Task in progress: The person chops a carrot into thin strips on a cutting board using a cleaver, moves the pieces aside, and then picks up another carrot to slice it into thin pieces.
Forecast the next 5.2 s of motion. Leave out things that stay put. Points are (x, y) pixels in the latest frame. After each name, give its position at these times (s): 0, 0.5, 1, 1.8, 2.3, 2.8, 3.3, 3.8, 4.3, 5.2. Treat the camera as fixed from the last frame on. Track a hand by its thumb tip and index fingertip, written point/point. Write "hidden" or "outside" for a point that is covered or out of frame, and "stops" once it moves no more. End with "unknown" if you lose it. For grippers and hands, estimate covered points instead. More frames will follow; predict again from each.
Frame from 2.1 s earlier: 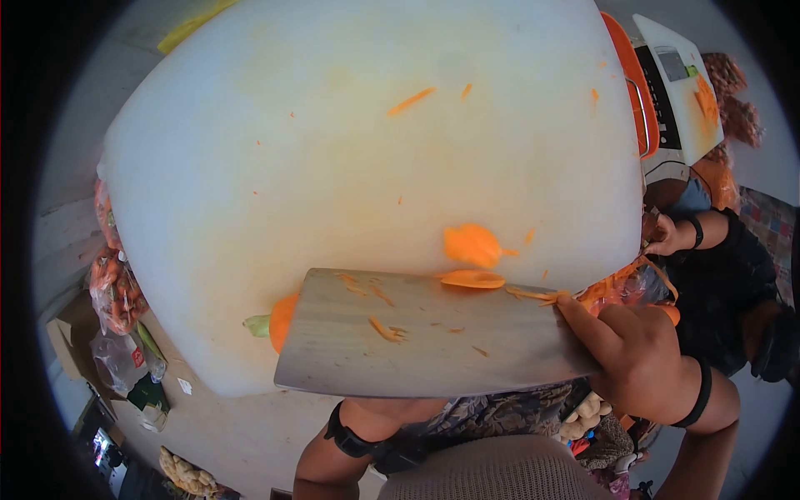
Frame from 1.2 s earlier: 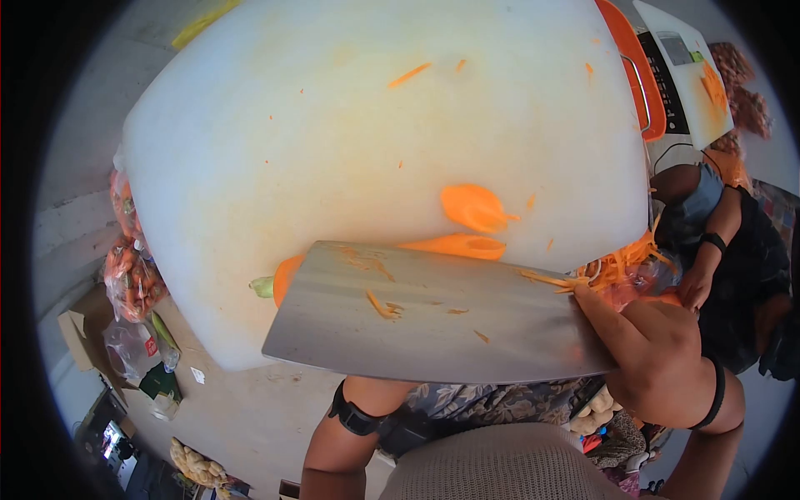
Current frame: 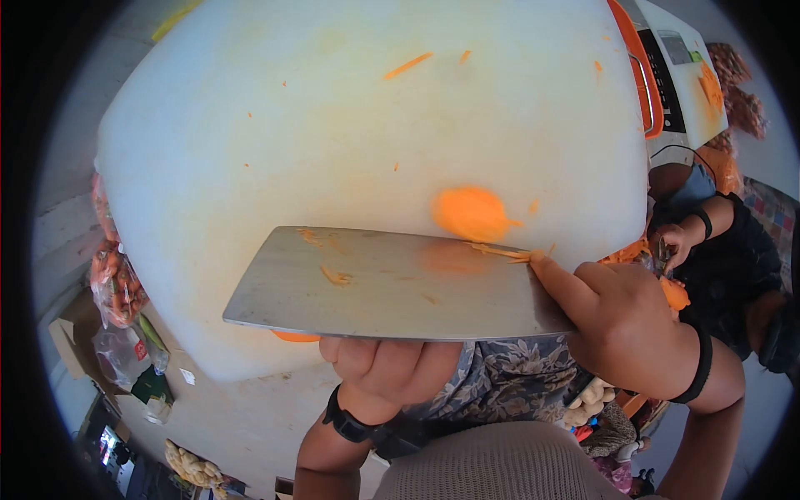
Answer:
steel cleaver: (400, 285) (404, 332) (445, 318) (384, 282) (414, 341) (436, 322) (411, 317) (388, 284) (444, 321) (409, 316)
carrot with green stem: (298, 335) (411, 249) (288, 288) (301, 335) (400, 249) (282, 279) (443, 251) (299, 331) hidden hidden
left hand: (433, 312)/(442, 292) (429, 343)/(429, 315) (449, 330)/(440, 295) (437, 315)/(453, 300) (414, 354)/(424, 340) (441, 334)/(452, 321) (440, 339)/(453, 322) (441, 313)/(451, 294) unknown
right hand: (572, 314)/(544, 259) (592, 353)/(569, 299) (618, 363)/(589, 301) (577, 325)/(529, 256) (604, 364)/(581, 312) (616, 368)/(590, 305) (595, 342)/(565, 282) (582, 335)/(537, 264) (616, 372)/(596, 311) (594, 343)/(563, 283)

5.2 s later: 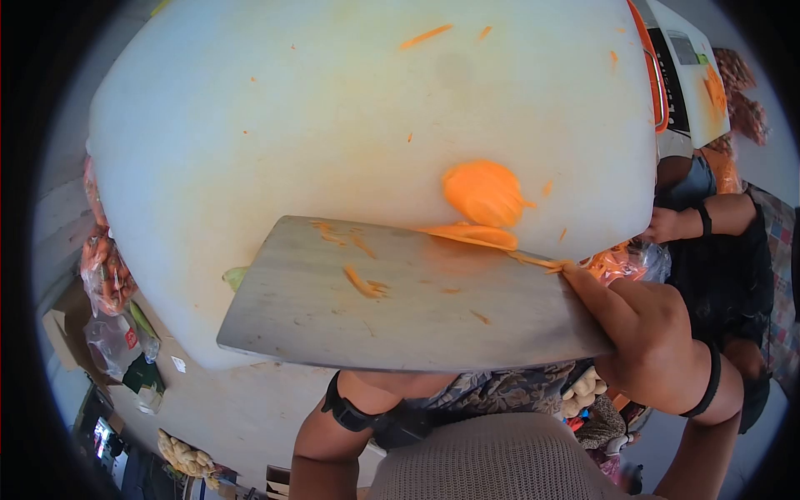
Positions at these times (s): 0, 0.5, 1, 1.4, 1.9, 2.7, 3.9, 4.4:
steel cleaver: (412, 300) (394, 255) (413, 296) (438, 305) (419, 284) (399, 293) (409, 300) (402, 286)
carrot with green stem: hidden (293, 304) (433, 230) (275, 261) (448, 233) (437, 233) (434, 234) (441, 232)
right hand: (603, 333)/(576, 269) (577, 308)/(544, 248) (601, 345)/(587, 289) (613, 352)/(602, 300) (600, 331)/(577, 277) (597, 338)/(573, 280) (604, 333)/(576, 274) (600, 334)/(566, 267)

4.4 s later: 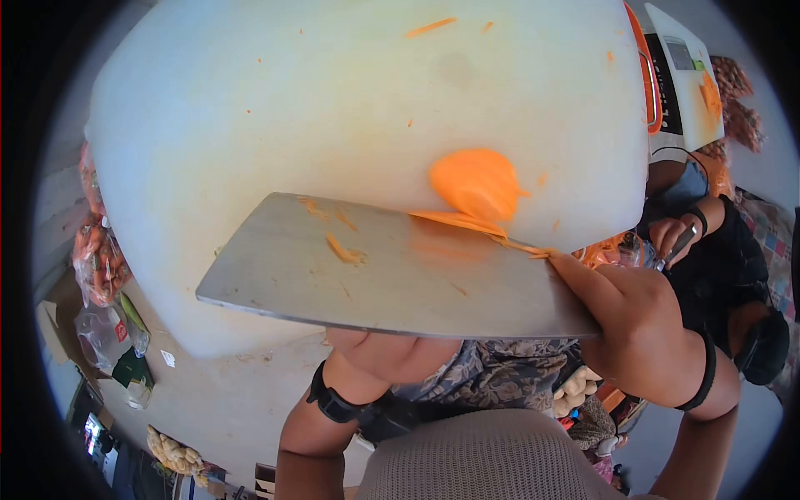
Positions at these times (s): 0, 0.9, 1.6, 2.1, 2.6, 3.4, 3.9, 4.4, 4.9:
steel cleaver: (398, 272) (424, 290) (418, 283) (371, 246) (384, 248) (431, 286) (415, 282) (385, 219) (391, 200)
carrot with green stem: (438, 217) (262, 231) (261, 231) (293, 290) (279, 273) (270, 232) (261, 224) (285, 258) (299, 247)
left hand: (445, 298)/(458, 282) (436, 294)/(426, 276) (442, 305)/(437, 275) (431, 284)/(457, 281) (420, 278)/(433, 267) (420, 291)/(423, 284) (432, 295)/(420, 270) (422, 272)/(434, 259) (440, 256)/(441, 252)
right hand: (593, 323)/(560, 255) (603, 346)/(590, 291) (597, 334)/(579, 275) (566, 299)/(529, 235) (577, 321)/(563, 279) (596, 347)/(587, 298) (590, 339)/(576, 287) (576, 300)/(550, 265) (538, 272)/(536, 251)

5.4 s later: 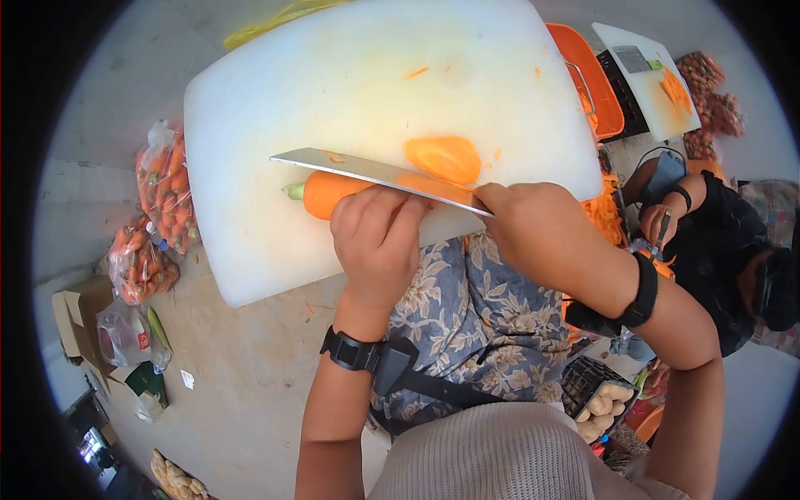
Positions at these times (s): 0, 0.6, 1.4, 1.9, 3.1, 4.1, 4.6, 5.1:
steel cleaver: (385, 176) (420, 229) (407, 231) (392, 201) (389, 176) (413, 223) (402, 223) (397, 191)
carrot with green stem: (332, 194) (315, 188) (408, 186) (319, 206) (335, 189) (397, 184) (408, 185) (318, 198)
left hand: (418, 207)/(421, 196) (414, 237)/(410, 216) (416, 238)/(413, 217) (409, 223)/(415, 207) (415, 207)/(418, 195) (406, 231)/(415, 219) (403, 228)/(411, 207) (399, 217)/(411, 201)
right hand: (500, 225)/(498, 215) (562, 270)/(539, 226) (551, 264)/(530, 222) (548, 259)/(517, 223) (500, 222)/(503, 214) (535, 271)/(545, 255) (550, 285)/(532, 251) (511, 242)/(506, 230)

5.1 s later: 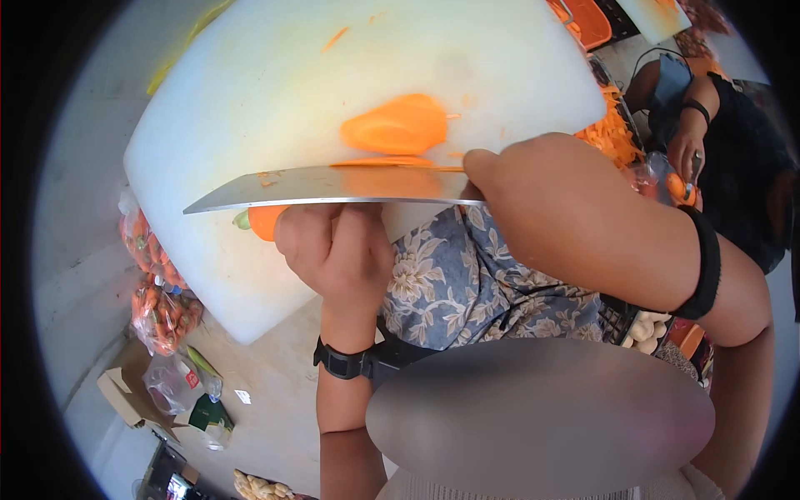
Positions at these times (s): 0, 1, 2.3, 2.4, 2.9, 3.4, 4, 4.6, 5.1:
steel cleaver: (344, 185) (316, 178) (337, 211) (353, 212) (383, 221) (377, 211) (329, 188) (306, 179) (344, 213)
carrot with green stem: (268, 222) (269, 218) (346, 172) (350, 173) (269, 204) (355, 172) (269, 219) (269, 212) (327, 178)
left hand: (364, 206)/(368, 187) (367, 197)/(367, 187) (349, 218)/(349, 203) (354, 220)/(355, 206) (366, 226)/(367, 219) (365, 224)/(369, 218) (360, 215)/(361, 202) (367, 204)/(359, 193) (354, 210)/(351, 192)
right hand: (499, 204)/(490, 191) (457, 198)/(453, 192) (521, 242)/(516, 229) (537, 245)/(528, 229) (560, 256)/(536, 213) (545, 242)/(541, 224) (490, 211)/(481, 196) (462, 211)/(454, 197) (523, 245)/(519, 228)

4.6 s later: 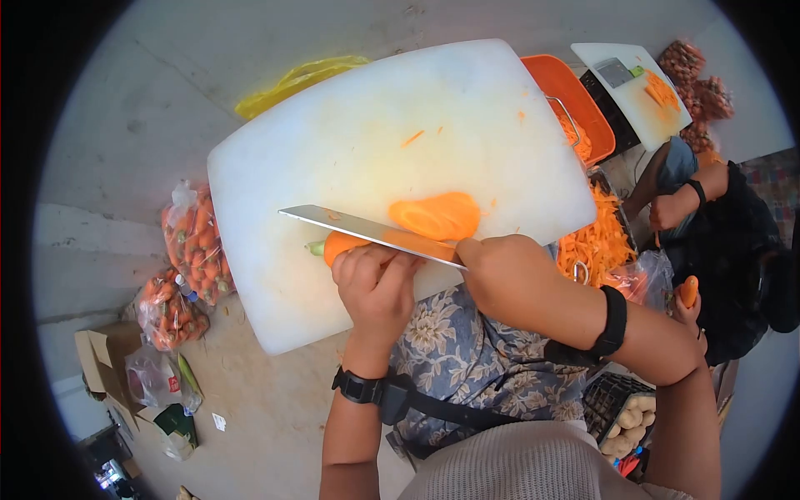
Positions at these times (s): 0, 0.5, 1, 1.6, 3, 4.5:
steel cleaver: (375, 232) (400, 262) (392, 255) (366, 234) (404, 265) (403, 250)
carrot with green stem: (342, 246) (391, 235) (332, 259) (341, 249) (418, 242) (366, 265)
left hand: (414, 262)/(412, 251) (403, 264)/(407, 249) (399, 266)/(406, 245) (411, 262)/(413, 254) (422, 279)/(425, 265) (433, 276)/(437, 270)
right hand: (480, 279)/(475, 267) (519, 302)/(517, 288) (508, 292)/(509, 282) (474, 266)/(466, 258) (530, 291)/(524, 280) (515, 278)/(510, 266)

